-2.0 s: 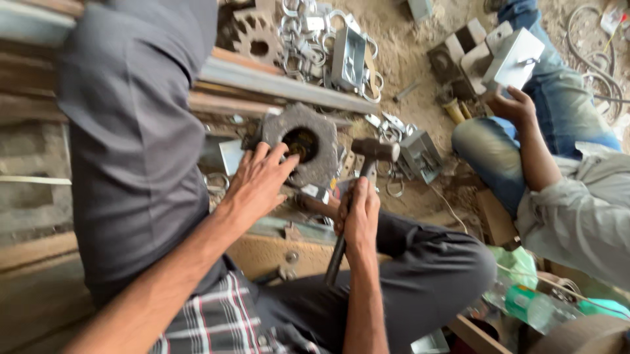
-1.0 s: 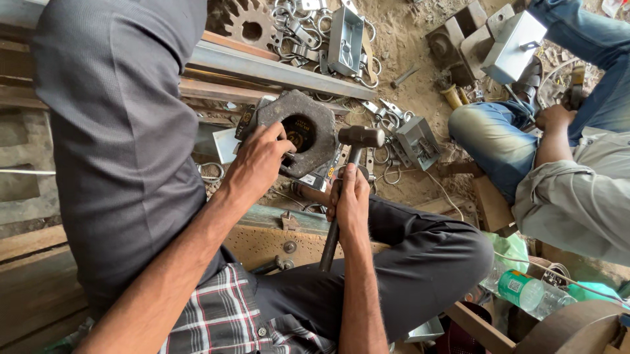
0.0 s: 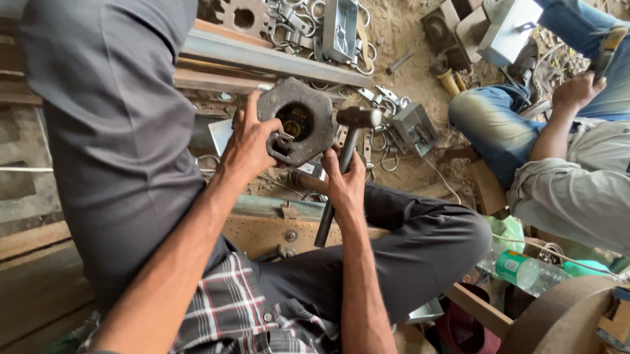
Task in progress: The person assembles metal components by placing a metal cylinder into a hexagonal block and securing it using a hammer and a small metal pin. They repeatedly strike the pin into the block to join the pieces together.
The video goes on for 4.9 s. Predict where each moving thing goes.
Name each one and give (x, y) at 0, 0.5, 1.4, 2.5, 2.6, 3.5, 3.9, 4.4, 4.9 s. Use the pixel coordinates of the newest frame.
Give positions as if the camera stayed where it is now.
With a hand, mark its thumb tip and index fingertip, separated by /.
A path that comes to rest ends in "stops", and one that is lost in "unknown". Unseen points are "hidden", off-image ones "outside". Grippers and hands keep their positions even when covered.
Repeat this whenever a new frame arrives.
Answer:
small steel sledge hammer: (346, 152) (357, 150) (334, 162) (308, 163) (301, 169) (358, 162) (346, 152) (352, 158) (349, 183)
small dark curved metal piece: (280, 148) (292, 155) (286, 158) (276, 155) (273, 152) (281, 150) (282, 156) (288, 158) (282, 130)
left hand: (277, 162)/(280, 132) (299, 169)/(284, 140) (299, 176)/(293, 146) (293, 173)/(282, 148) (293, 170)/(284, 145) (296, 173)/(289, 147) (298, 174)/(289, 148) (301, 175)/(291, 150) (303, 128)/(297, 123)
right hand: (329, 153)/(332, 146) (336, 150)/(337, 143) (318, 177)/(328, 180) (295, 178)/(309, 176) (293, 177)/(309, 172) (333, 181)/(343, 172) (335, 167)/(344, 173) (339, 169)/(344, 177) (342, 186)/(335, 197)

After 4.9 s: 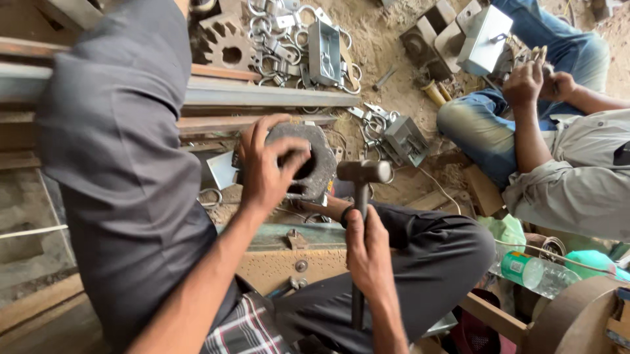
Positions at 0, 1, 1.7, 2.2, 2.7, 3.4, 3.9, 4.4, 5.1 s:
small steel sledge hammer: (361, 205) (338, 171) (332, 173) (334, 173) (334, 170) (334, 162) (335, 164) (327, 165) (359, 193)
small dark curved metal piece: (288, 154) (299, 129) (295, 123) (292, 121) hidden hidden hidden hidden hidden
bolt-shaped metal punch: hidden hidden hidden hidden hidden hidden (288, 256) (276, 178) (300, 183)
left hand: (309, 152)/(302, 146) (299, 146)/(300, 116) (305, 124)/(294, 110) (299, 118)/(293, 103) (297, 186)/(289, 174) (275, 275)/(272, 264) (285, 265)/(278, 256) (300, 183)/(279, 180) (302, 195)/(300, 173)
right hand: (355, 209)/(348, 219) (329, 179)/(342, 180) (324, 178)/(334, 180) (324, 180)/(336, 178) (323, 177)/(336, 175) (322, 173)/(340, 163) (323, 176)/(335, 175) (322, 179)/(340, 168) (351, 205)/(343, 207)

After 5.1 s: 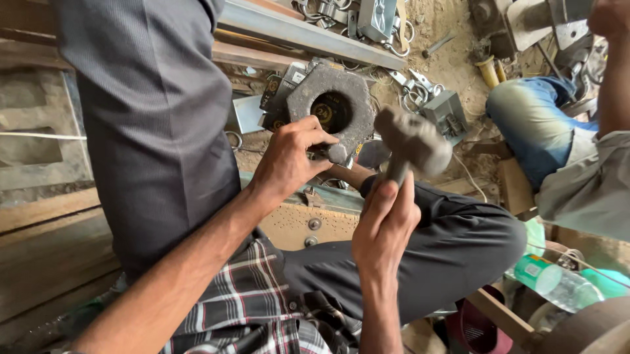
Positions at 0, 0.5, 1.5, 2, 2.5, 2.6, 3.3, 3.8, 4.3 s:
small steel sledge hammer: (398, 174) (493, 309) (592, 346) (618, 345) (601, 300) outside (360, 186) (349, 196) (475, 235)
bolt-shaped metal punch: (332, 152) (323, 154) (323, 156) (323, 154) (320, 152) (319, 153) (310, 152) (304, 161) (311, 147)
left hand: (330, 165)/(334, 142) (330, 163)/(331, 145) (334, 160)/(329, 145) (330, 160)/(323, 145) (326, 154)/(319, 138) (326, 152)/(319, 136) (329, 158)/(322, 142) (324, 157)/(318, 141) (323, 148)/(317, 134)
right hand: (387, 186)/(375, 186) (382, 223)/(390, 218) (403, 234)/(409, 224) (413, 244)/(420, 234) (480, 244)/(473, 245) (480, 260)/(471, 255) (356, 206)/(371, 188) (380, 208)/(379, 206) (385, 195)/(392, 189)

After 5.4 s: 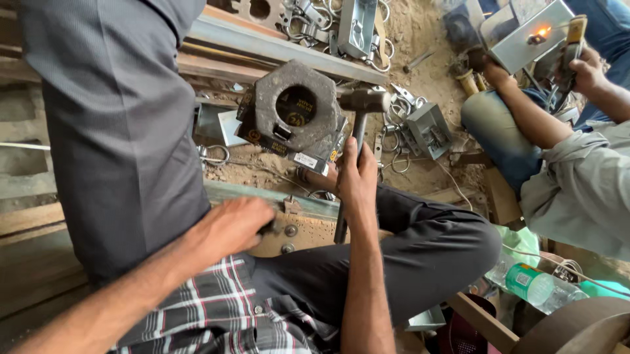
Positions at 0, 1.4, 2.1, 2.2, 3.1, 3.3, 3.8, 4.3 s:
hexagonal metal block: (296, 106) (296, 110) (300, 107) (296, 116) (278, 117) stops
bolt-shaped metal punch: (268, 226) (248, 233) stops
black printed cardboard box: (281, 146) hidden hidden (340, 129) (322, 134) stops
left hand: (261, 232)/(264, 220) (311, 165)/(308, 128) (326, 145)/(310, 128) (330, 146)/(314, 128) (237, 88)/(233, 98) (238, 97)/(235, 108) (226, 95)/(220, 102) (230, 99)/(224, 104)
right hand: (351, 139)/(343, 156) (344, 132)/(340, 149) (335, 138)/(347, 145) (343, 129)/(356, 131) (332, 131)/(343, 143) (331, 132)/(344, 142) (328, 131)/(343, 141) (331, 130)/(348, 140)

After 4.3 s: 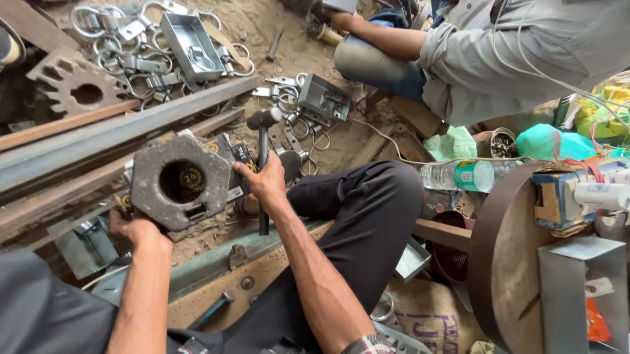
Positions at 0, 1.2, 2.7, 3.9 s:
small steel sledge hammer: (263, 152) (258, 153) (257, 158) (235, 148)
black printed cardboard box: (231, 165) (226, 164) (226, 167) (144, 196)
left hand: (125, 192)/(125, 198) (118, 193)/(114, 197) (132, 194)/(127, 198) (146, 192)/(139, 202)
right hand: (235, 163)/(258, 160) (229, 167)/(251, 163) (229, 168)/(251, 164) (194, 177)/(230, 154)

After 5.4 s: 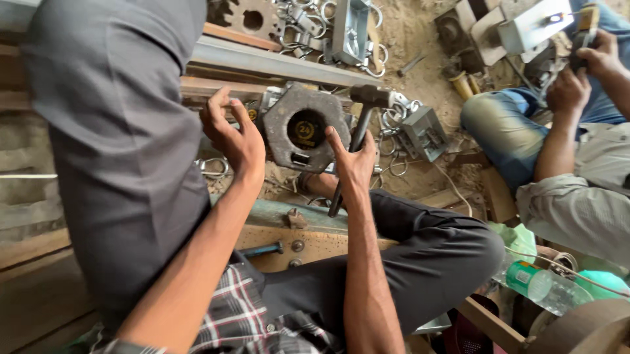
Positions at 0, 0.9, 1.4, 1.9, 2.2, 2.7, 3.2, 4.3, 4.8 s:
small steel sledge hammer: (358, 133) (366, 132) (369, 131) (367, 130) (365, 132) (378, 125) (313, 157) (342, 158) (375, 159)
small dark curved metal piece: hidden (302, 157) (304, 122) (302, 153) (298, 152) (296, 157) (292, 155) (289, 153) (291, 161)
left hand: (240, 100)/(232, 90) (301, 165)/(299, 150) (311, 127)/(313, 102) (303, 158)/(305, 148) (302, 159)/(302, 150) (311, 168)/(299, 143) (309, 175)/(293, 146) (308, 169)/(289, 139) (308, 172)/(291, 145)
right hand: (328, 129)/(348, 134) (335, 130)/(349, 133) (338, 126)/(350, 129) (338, 131)/(351, 133) (336, 131)/(352, 134) (358, 130)/(361, 135) (305, 181)/(322, 170) (334, 183)/(345, 180) (360, 180)/(360, 188)

